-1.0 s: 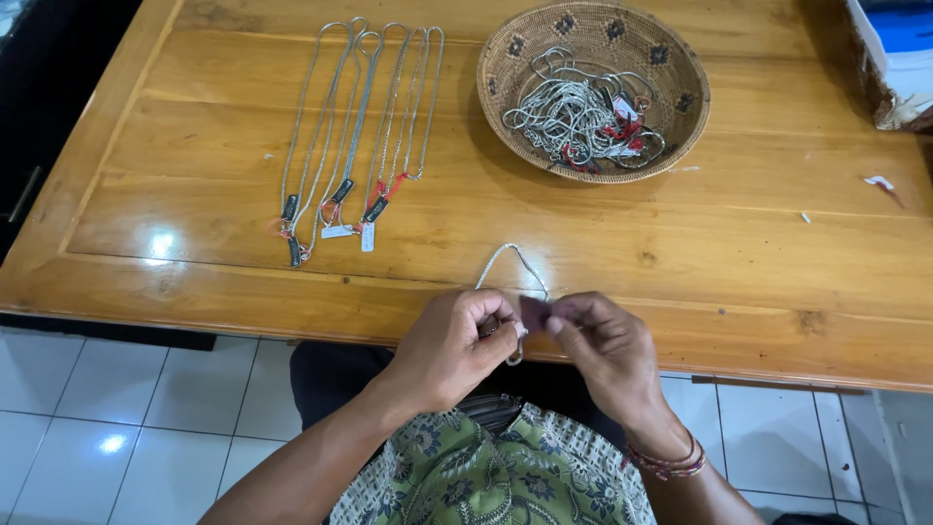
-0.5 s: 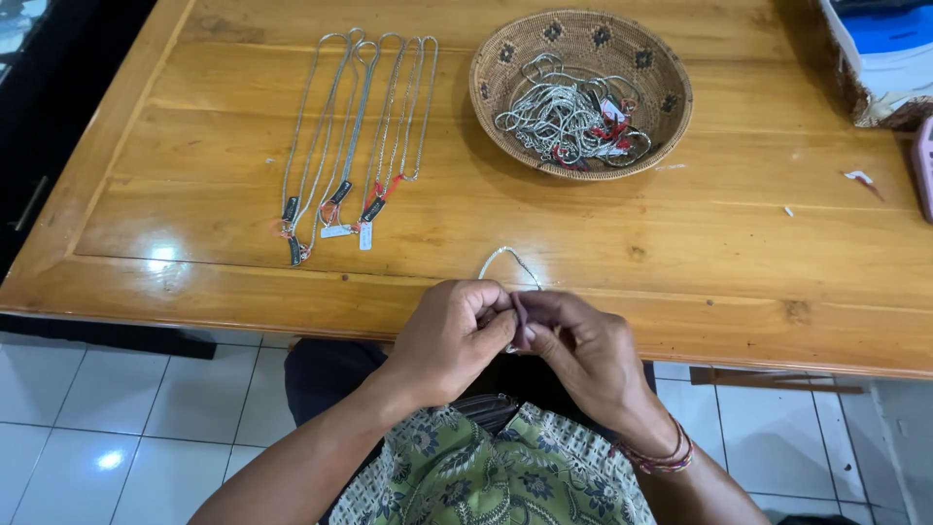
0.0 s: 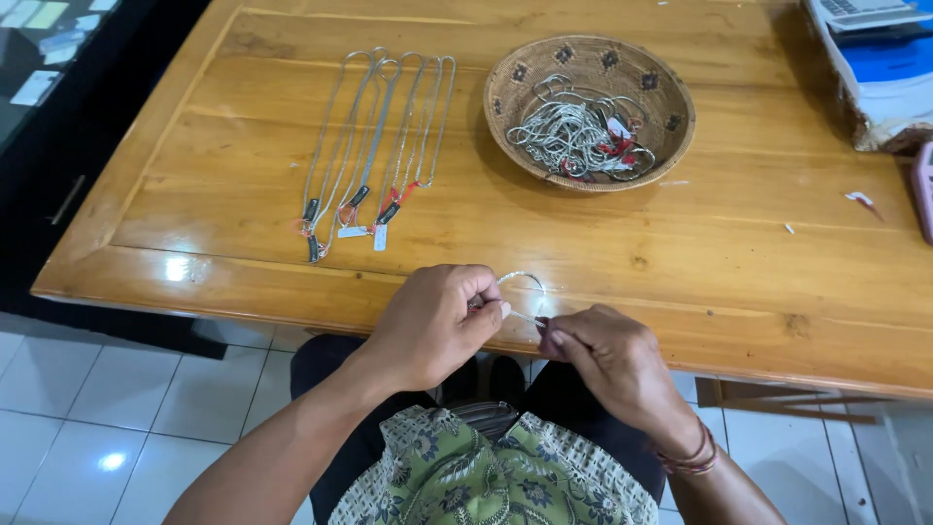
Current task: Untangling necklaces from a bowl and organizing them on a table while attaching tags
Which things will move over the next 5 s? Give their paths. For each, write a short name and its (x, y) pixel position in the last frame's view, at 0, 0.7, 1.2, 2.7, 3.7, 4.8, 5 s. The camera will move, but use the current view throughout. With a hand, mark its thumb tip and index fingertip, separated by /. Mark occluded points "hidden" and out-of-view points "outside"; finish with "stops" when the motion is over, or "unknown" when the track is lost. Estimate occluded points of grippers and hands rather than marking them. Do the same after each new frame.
silver chain necklace: (520, 299) (523, 306) (525, 311) (523, 263) (528, 273) (501, 250) (507, 257)
small dark purple polishing cloth: (544, 328) (547, 280) (529, 289) (560, 240) (562, 246) (544, 234) (530, 232)
left hand: (503, 309)/(483, 321) (538, 276)/(522, 292) (514, 276)/(495, 291) (538, 216)/(521, 232) (558, 228)/(534, 246) (512, 220)/(491, 234) (507, 225)/(493, 237)
right hand: (551, 338)/(547, 348) (552, 287)/(531, 294) (529, 297)/(521, 292) (577, 226)/(553, 213) (553, 267)/(556, 218) (556, 247)/(544, 223) (517, 258)/(511, 228)

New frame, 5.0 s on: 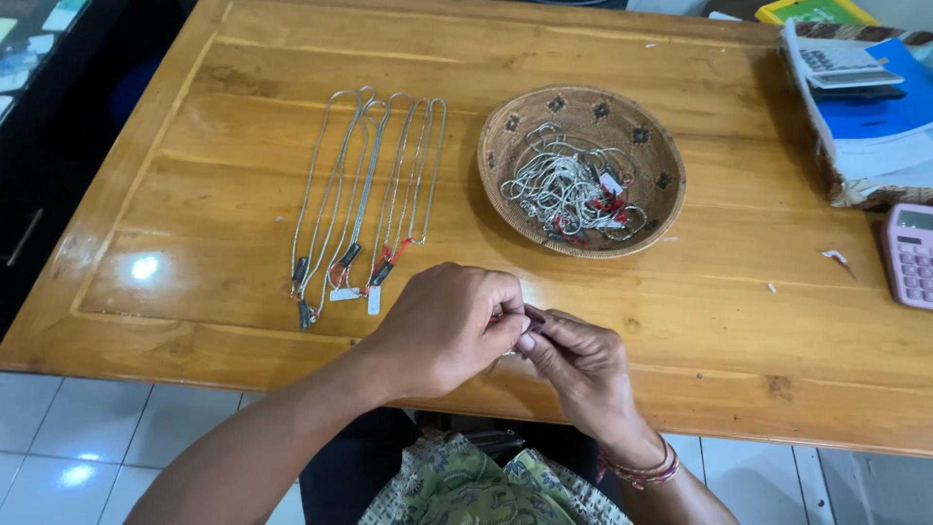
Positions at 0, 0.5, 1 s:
silver chain necklace: (513, 351) (497, 318) (488, 353)
small dark purple polishing cloth: (535, 321) (534, 352) (511, 313)
left hand: (515, 324)/(501, 336) (472, 271)/(444, 293) (504, 309)/(481, 328)
right hand: (522, 347)/(516, 316) (537, 361)/(527, 344) (501, 336)/(493, 344)

